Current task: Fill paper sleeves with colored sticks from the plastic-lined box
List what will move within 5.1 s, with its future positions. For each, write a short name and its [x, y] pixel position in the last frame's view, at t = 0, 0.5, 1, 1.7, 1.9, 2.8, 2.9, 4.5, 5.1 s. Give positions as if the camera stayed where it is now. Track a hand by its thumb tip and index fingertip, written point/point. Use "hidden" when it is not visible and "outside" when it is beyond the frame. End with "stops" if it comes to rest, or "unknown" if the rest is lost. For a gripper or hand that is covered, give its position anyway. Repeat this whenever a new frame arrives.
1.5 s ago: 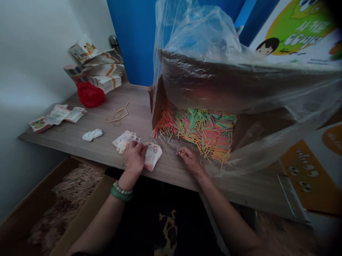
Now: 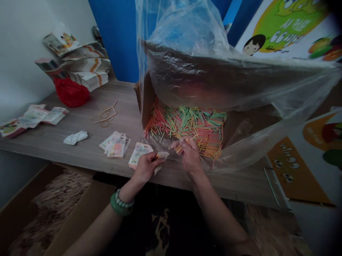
printed paper sleeve: [160, 160] [160, 163] [162, 160] [166, 155] [164, 158] [160, 163] [160, 165] hidden [110, 145]
bunch of colored sticks: [184, 144] [170, 147] [167, 150] [169, 152] [166, 153] [163, 161] [163, 162] hidden hidden
left hand: [165, 160]/[155, 164] [167, 163]/[158, 164] [167, 151]/[167, 160] [169, 149]/[169, 156] [167, 149]/[166, 157] [165, 151]/[164, 158] [165, 152]/[164, 159] unknown
right hand: [181, 138]/[180, 142] [169, 140]/[168, 145] [164, 146]/[161, 148] [180, 141]/[182, 143] [169, 145]/[172, 147] [170, 150]/[168, 147] [169, 151]/[168, 142] [152, 165]/[152, 169] [154, 167]/[149, 169]

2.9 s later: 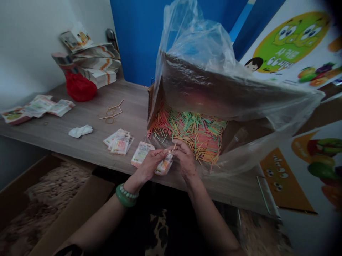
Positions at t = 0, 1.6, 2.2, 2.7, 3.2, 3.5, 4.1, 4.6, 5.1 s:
printed paper sleeve: [165, 163] hidden [116, 141] stops
printed paper sleeve: [142, 153] [142, 153] [142, 153] [142, 153] [145, 152] [140, 149] [160, 157] [166, 163] [171, 162]
right hand: [173, 151]/[172, 143] [155, 164]/[154, 167] [155, 166]/[151, 168] [182, 159]/[176, 159] [212, 156]/[207, 154] [216, 154]/[211, 148] [182, 151]/[181, 149] [183, 151]/[181, 149] [184, 150]/[184, 146]

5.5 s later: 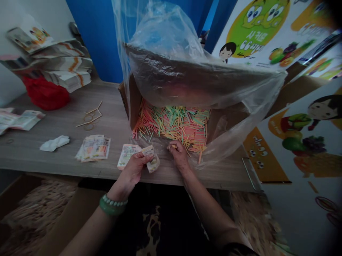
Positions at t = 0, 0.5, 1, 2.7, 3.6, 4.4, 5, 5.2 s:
printed paper sleeve: [151, 159] [151, 158] [151, 158] [101, 148] [104, 151] stops
printed paper sleeve: [129, 155] [129, 155] [129, 155] [129, 155] [134, 155] [147, 160] [156, 168] [157, 168]
bunch of colored sticks: [173, 146] [169, 148] [159, 145] hidden hidden hidden hidden hidden
left hand: [156, 156]/[154, 154] [157, 156]/[156, 154] [158, 159]/[150, 163] [103, 140]/[105, 141] [130, 157]/[131, 154] [152, 160]/[151, 156] [161, 168]/[160, 167] [162, 168]/[161, 167]
right hand: [170, 147]/[170, 145] [169, 147]/[168, 146] [161, 137]/[162, 138] [135, 158]/[139, 153] [139, 157]/[140, 156] [195, 153]/[189, 150] [199, 159]/[196, 158] [202, 151]/[199, 151]

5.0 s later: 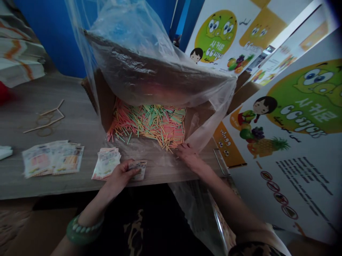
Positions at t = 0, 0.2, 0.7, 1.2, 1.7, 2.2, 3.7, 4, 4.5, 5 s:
printed paper sleeve: [136, 170] [137, 170] [138, 171] [134, 171] [109, 157] [138, 151] [144, 155] [147, 151] [152, 148] [151, 148]
bunch of colored sticks: hidden hidden hidden [175, 140] [148, 150] [152, 146] [150, 143] [154, 141] [161, 137] [162, 136]
left hand: [141, 169]/[140, 168] [142, 169]/[141, 168] [142, 170]/[142, 170] [140, 168]/[139, 166] [148, 153]/[150, 155] [141, 148]/[142, 146] [148, 152]/[147, 154] [152, 149]/[151, 150] [155, 146]/[151, 150] [154, 146]/[146, 151]
right hand: [178, 155]/[176, 155] [180, 147]/[178, 147] [177, 145]/[175, 144] [173, 136]/[171, 136] [146, 147]/[147, 150] [150, 145]/[149, 145] [149, 137]/[150, 140] [153, 136]/[153, 138] [162, 130]/[161, 132] [162, 129]/[162, 132]

